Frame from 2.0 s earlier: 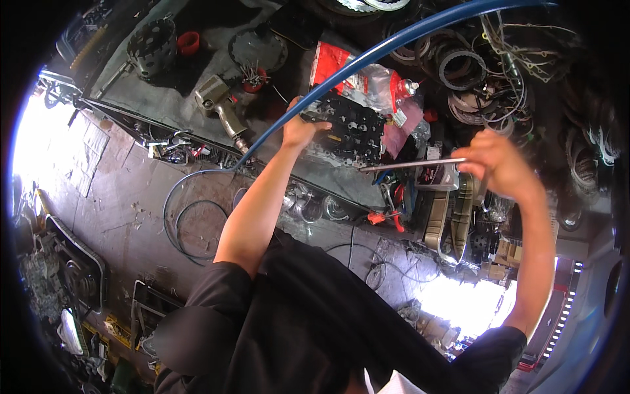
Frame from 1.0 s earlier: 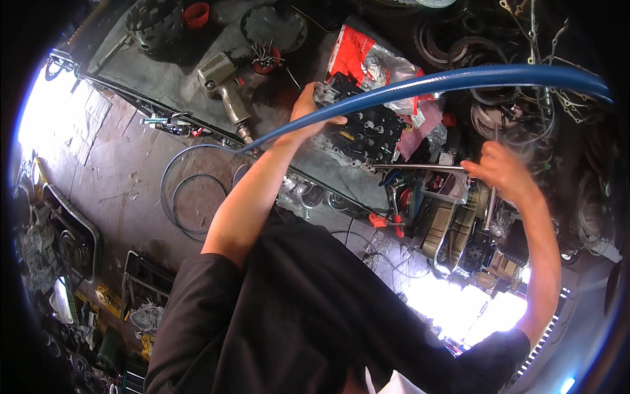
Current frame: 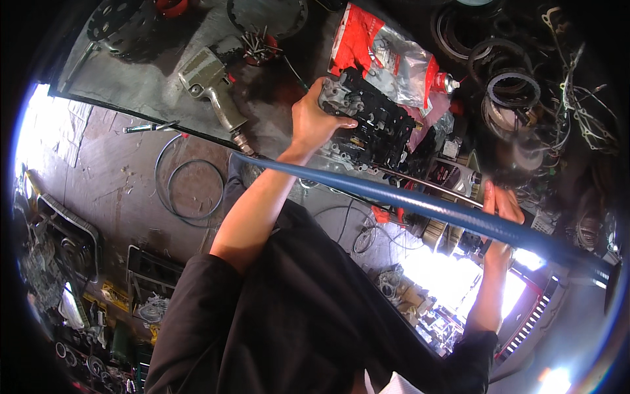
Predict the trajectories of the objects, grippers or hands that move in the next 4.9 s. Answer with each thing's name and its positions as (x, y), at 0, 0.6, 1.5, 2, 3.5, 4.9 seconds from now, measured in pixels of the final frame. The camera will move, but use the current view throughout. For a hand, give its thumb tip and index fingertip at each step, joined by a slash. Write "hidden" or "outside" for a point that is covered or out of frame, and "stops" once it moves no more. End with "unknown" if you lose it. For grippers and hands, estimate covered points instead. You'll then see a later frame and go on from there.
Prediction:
long T-handle socket wrench: (443, 190) (440, 193) (430, 161) (409, 160) hidden (420, 156)
slim metal valve spool: hidden hidden hidden hidden (466, 210) (185, 213)
left hand: (355, 122)/(336, 85) (357, 124)/(335, 82) (374, 147)/(391, 139) (370, 141)/(374, 131) (454, 206)/(467, 210) (177, 206)/(186, 196)
right hand: (491, 186)/(490, 191) (498, 183)/(496, 187) (432, 196)/(441, 186) (403, 203)/(411, 196) (410, 258)/(412, 254) (376, 215)/(388, 209)

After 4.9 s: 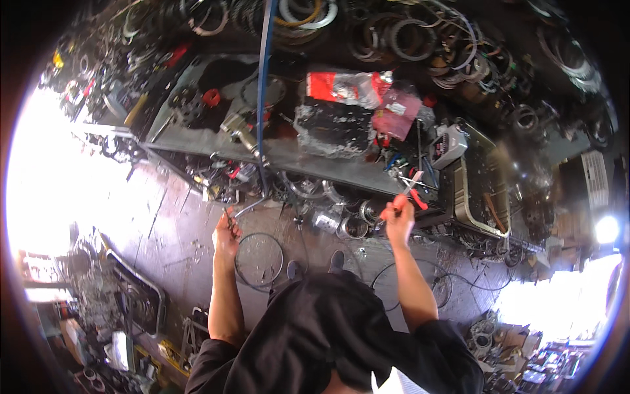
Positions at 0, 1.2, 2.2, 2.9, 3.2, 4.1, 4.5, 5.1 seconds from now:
red air blow gun: (400, 205) (284, 248) (293, 252) (292, 255) (287, 255) (293, 251) (291, 255) (293, 259)
slim metal valve spool: (229, 222) (243, 235) (249, 247) hidden hidden (245, 247) (244, 248) (233, 245)
left hand: (223, 213)/(231, 208) (239, 226)/(239, 216) (246, 237)/(250, 234) (251, 248)/(250, 237) (254, 253)/(253, 234) (253, 241)/(251, 233) (238, 234)/(245, 229) (227, 238)/(232, 234)
right hand: (390, 203)/(400, 195) (287, 258)/(289, 252) (296, 262)/(294, 256) (290, 264)/(303, 268) (285, 263)/(295, 259) (290, 257)/(298, 253) (291, 269)/(294, 261) (293, 267)/(299, 261)

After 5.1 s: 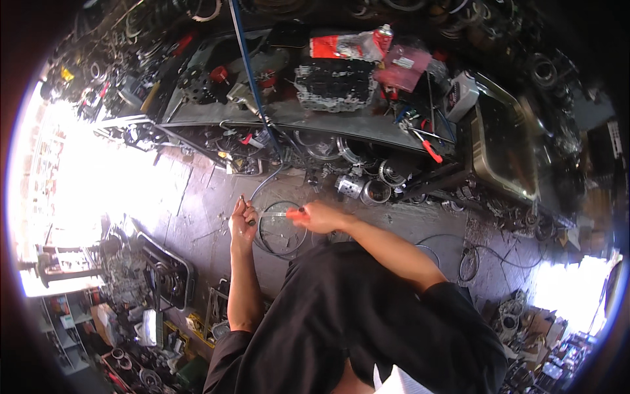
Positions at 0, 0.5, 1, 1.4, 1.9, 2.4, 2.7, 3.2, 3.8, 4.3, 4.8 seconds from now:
black and silver transmission valve body: (335, 85) (335, 85) (335, 85) (335, 85) (335, 85) (335, 85) (338, 93) (338, 92) (319, 60) (326, 60) (331, 71)
red air blow gun: (296, 214) (317, 210) (388, 159) (416, 145) (406, 152) (406, 152) (406, 152) (406, 152) hidden hidden hidden
slim metal valve spool: (244, 207) (248, 192) (288, 166) (321, 145) (368, 112) (391, 92) (394, 100) (389, 92) (390, 46) (397, 58) (395, 78)
left hand: (239, 200)/(243, 196) (254, 193)/(252, 183) (292, 173)/(287, 160) (322, 143)/(323, 139) (361, 107)/(363, 103) (313, 86)/(302, 79) (313, 86)/(303, 89) (318, 83)/(311, 83) (267, 68)/(285, 65) (279, 71)/(273, 57) (283, 53)/(275, 47)
right hand: (296, 222)/(304, 217) (314, 221)/(327, 221) (379, 163)/(383, 157) (407, 145)/(415, 140) (375, 155)/(376, 149) (408, 94)/(403, 95) (403, 99)/(400, 100) (388, 93)/(386, 94) (399, 49)/(400, 47) (424, 61)/(415, 57) (414, 78)/(407, 77)

